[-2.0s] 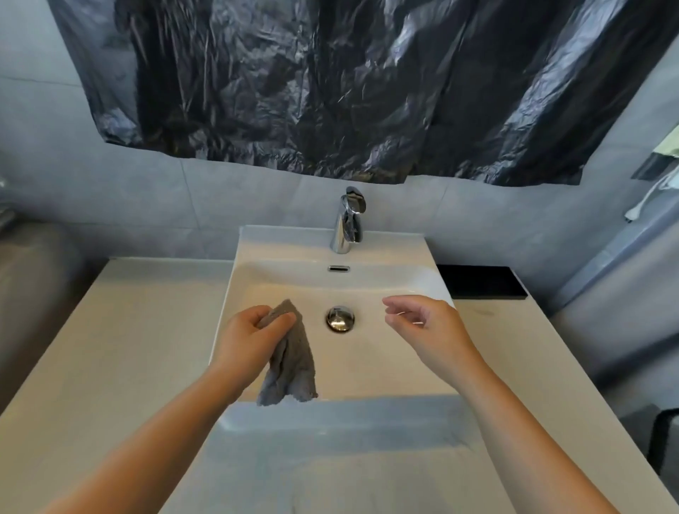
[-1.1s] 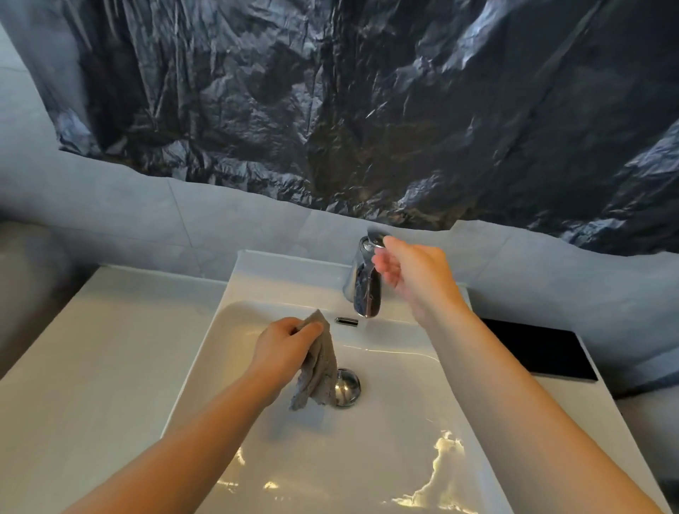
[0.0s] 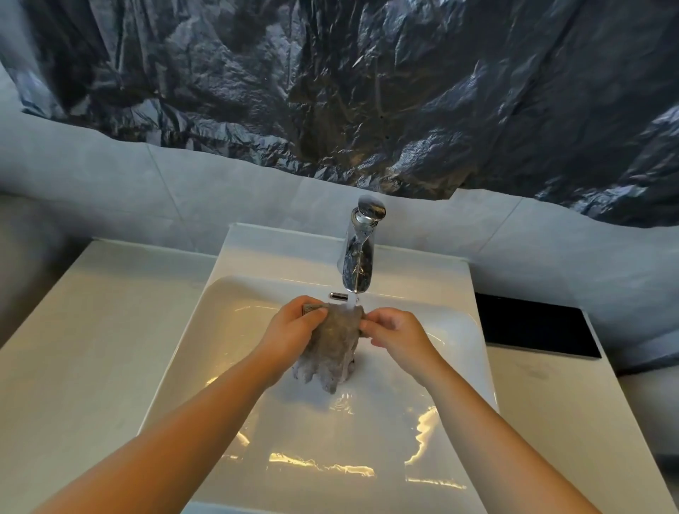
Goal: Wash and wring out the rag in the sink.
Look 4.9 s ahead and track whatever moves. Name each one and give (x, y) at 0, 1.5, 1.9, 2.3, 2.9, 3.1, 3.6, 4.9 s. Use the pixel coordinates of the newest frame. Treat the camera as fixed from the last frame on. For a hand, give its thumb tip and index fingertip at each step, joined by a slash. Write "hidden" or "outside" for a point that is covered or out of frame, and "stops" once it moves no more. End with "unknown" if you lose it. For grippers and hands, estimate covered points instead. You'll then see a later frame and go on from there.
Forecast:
gray rag: (330, 344) (345, 351) (324, 333) (328, 356) (338, 335) (338, 329) (344, 352) (335, 350)
left hand: (321, 304)/(329, 307) (342, 345)/(322, 337) (322, 287)/(337, 302) (327, 303)/(305, 335) (315, 296)/(338, 315) (312, 282)/(345, 303) (340, 304)/(352, 325) (313, 316)/(309, 335)
right hand: (359, 320)/(356, 323) (364, 293)/(355, 303) (349, 348)/(346, 333) (373, 304)/(354, 312) (362, 311)/(362, 333) (358, 314)/(357, 314) (356, 297)/(344, 314) (380, 319)/(373, 308)

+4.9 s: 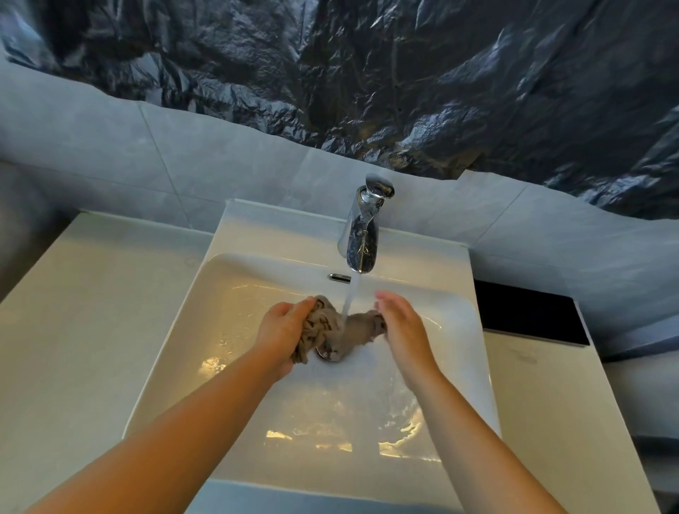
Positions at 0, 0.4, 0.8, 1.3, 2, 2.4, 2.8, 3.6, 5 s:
gray rag: (335, 331) (307, 326) (280, 339) (311, 396) (290, 390) (305, 377) (341, 334) (342, 426) (337, 391)
chrome faucet lever: (380, 187) (375, 187) (374, 205) stops
left hand: (314, 296)/(309, 315) (313, 288)/(298, 303) (303, 304)/(280, 313) (278, 346)/(264, 330) (321, 358)/(330, 328) (294, 290)/(289, 279) (258, 251)/(263, 239) (258, 434)/(275, 444) (302, 367)/(289, 358)
right hand: (381, 301)/(374, 290) (374, 226)/(391, 181) (380, 274)/(378, 238) (324, 369)/(335, 364) (324, 378)/(322, 339) (332, 379)/(357, 372) (446, 320)/(454, 325) (436, 482)/(439, 491) (398, 364)/(398, 364)

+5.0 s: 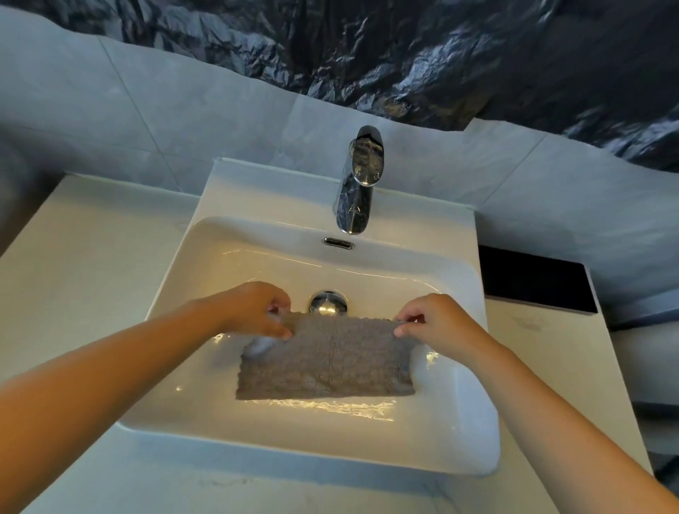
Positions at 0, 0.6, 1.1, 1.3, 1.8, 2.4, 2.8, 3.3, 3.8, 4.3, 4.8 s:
gray rag: (329, 356) (354, 340) (351, 371) (349, 333) (343, 355) (323, 328) (335, 342) (321, 385) (327, 373) (363, 325) (364, 302)
left hand: (294, 332)/(279, 324) (277, 316)/(258, 308) (305, 331)/(302, 334) (311, 330)/(323, 320) (344, 295)/(341, 312) (290, 290)/(282, 296) (290, 332)/(311, 312) (296, 359)/(295, 331) (313, 403)/(311, 364) (377, 378)/(356, 355) (379, 319)/(363, 309)
right hand: (393, 330)/(393, 330) (430, 328)/(428, 327) (412, 346)/(393, 328) (403, 358)/(372, 337) (349, 313)/(355, 322) (383, 316)/(389, 322) (381, 351)/(371, 340) (352, 383)/(363, 348) (345, 371)/(340, 353) (381, 276)/(378, 290) (403, 280)/(382, 279)

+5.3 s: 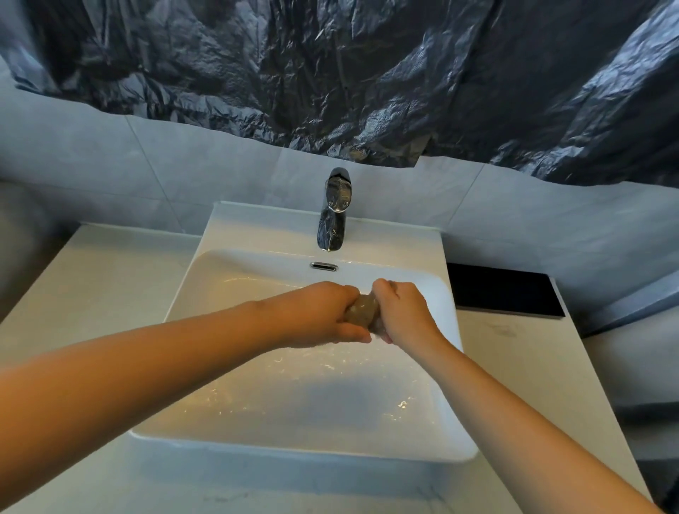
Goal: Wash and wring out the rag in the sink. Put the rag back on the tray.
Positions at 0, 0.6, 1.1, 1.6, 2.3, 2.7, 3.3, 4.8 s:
gray rag: (362, 311) (355, 301) (361, 311) (371, 311) (392, 311) (419, 349) (453, 364) (540, 292)
left hand: (375, 336)/(357, 321) (371, 292)/(370, 317) (363, 338)/(355, 321) (366, 316)/(361, 305) (399, 306)/(394, 341) (432, 378)/(406, 385) (460, 372)/(433, 361) (513, 276)/(512, 282)
right hand: (377, 282)/(374, 309) (394, 288)/(384, 259) (374, 282)/(374, 320) (379, 302)/(382, 315) (431, 307)/(416, 278) (435, 319)/(429, 349) (472, 356)/(467, 352) (564, 291)/(561, 284)

